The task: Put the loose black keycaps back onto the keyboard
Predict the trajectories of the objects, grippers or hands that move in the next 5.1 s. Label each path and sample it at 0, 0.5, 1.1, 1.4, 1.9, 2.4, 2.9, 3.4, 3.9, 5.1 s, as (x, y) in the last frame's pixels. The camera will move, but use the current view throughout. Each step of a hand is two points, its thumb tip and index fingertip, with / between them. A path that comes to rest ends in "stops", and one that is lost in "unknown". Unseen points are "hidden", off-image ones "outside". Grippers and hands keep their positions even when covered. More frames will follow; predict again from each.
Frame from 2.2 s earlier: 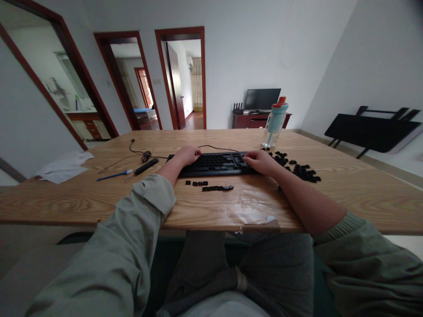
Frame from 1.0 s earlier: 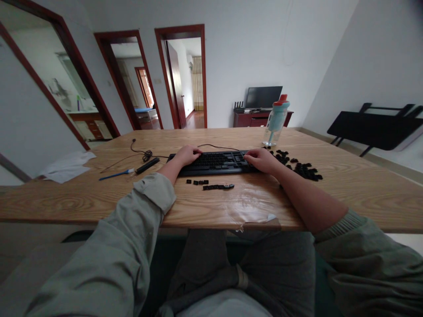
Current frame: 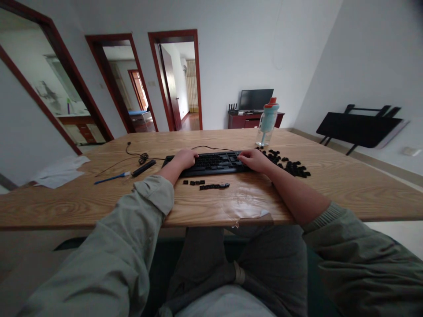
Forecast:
black keycap: (227, 185) (227, 185) (227, 185) (227, 185) (228, 185) (210, 147) (192, 154) stops
left hand: (193, 158)/(198, 157) (198, 156)/(203, 153) (222, 159)/(216, 157) (223, 159)/(215, 159) (230, 188)/(227, 185) (210, 150)/(211, 150) (194, 154)/(193, 155) stops

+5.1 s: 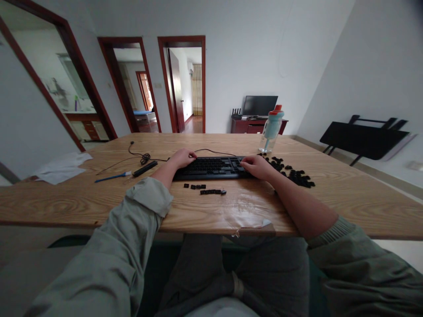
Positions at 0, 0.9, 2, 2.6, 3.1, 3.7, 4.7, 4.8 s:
black keycap: (223, 192) (223, 192) (223, 192) (223, 192) (223, 192) (223, 192) (187, 158) (186, 159)
left hand: (195, 159)/(197, 159) (194, 159)/(196, 158) (192, 162)/(198, 161) (191, 159)/(196, 156) (204, 164)/(206, 161) (227, 188)/(224, 182) (191, 160)/(189, 159) (189, 161)/(189, 159)

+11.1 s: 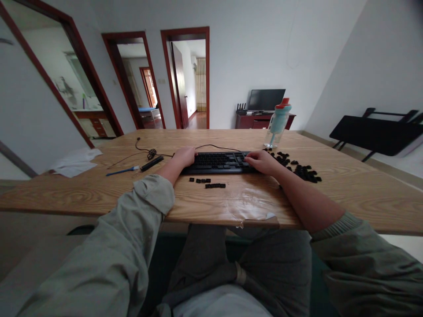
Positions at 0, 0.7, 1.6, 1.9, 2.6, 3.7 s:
black keycap: (223, 186) (223, 186) (223, 186) (223, 186) (223, 186) (188, 153)
left hand: (192, 157)/(197, 156) (218, 161)/(210, 154) (228, 159)/(220, 150) (229, 161)/(222, 156) (223, 188)/(223, 186) (189, 156)/(189, 155)

